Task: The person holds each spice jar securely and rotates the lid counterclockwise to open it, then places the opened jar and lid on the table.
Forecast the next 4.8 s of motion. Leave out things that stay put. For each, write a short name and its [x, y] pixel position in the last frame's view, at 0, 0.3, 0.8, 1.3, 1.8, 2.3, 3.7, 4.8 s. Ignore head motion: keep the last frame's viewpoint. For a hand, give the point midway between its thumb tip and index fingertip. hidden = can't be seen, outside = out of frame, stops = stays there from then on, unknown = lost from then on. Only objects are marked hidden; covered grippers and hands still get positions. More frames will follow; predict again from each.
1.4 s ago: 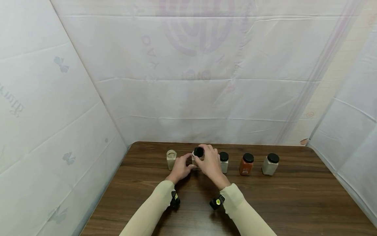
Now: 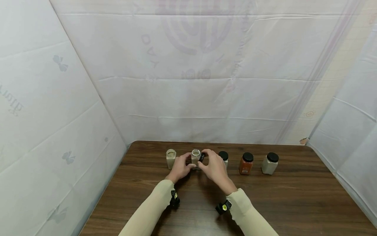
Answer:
black jar lid with white liner: [202, 157] [204, 160] [205, 163] [203, 165] [201, 168] [199, 173] [193, 180] [193, 181]
right hand: [195, 157] [197, 159] [198, 163] [198, 166] [196, 168] [193, 173] [188, 181] [188, 182]

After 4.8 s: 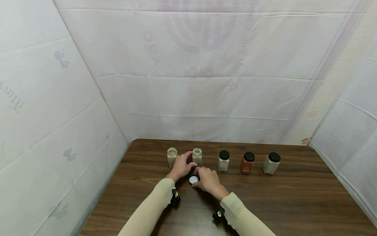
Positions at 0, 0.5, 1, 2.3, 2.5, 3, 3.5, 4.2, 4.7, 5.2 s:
left hand: [192, 159] [192, 158] [192, 159] [191, 159] [191, 159] [191, 157] [192, 154] [189, 151] [190, 151] [194, 150]
right hand: [189, 181] [188, 181] [189, 180] [192, 178] [192, 178] [194, 175] [198, 173] [207, 169] [213, 166] [220, 161]

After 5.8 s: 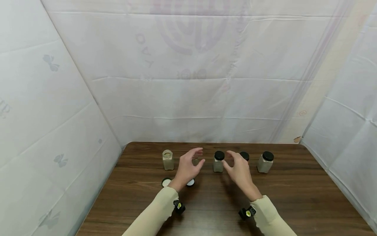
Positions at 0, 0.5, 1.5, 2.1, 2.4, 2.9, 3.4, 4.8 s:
left hand: [200, 155] [206, 159] [211, 161] stops

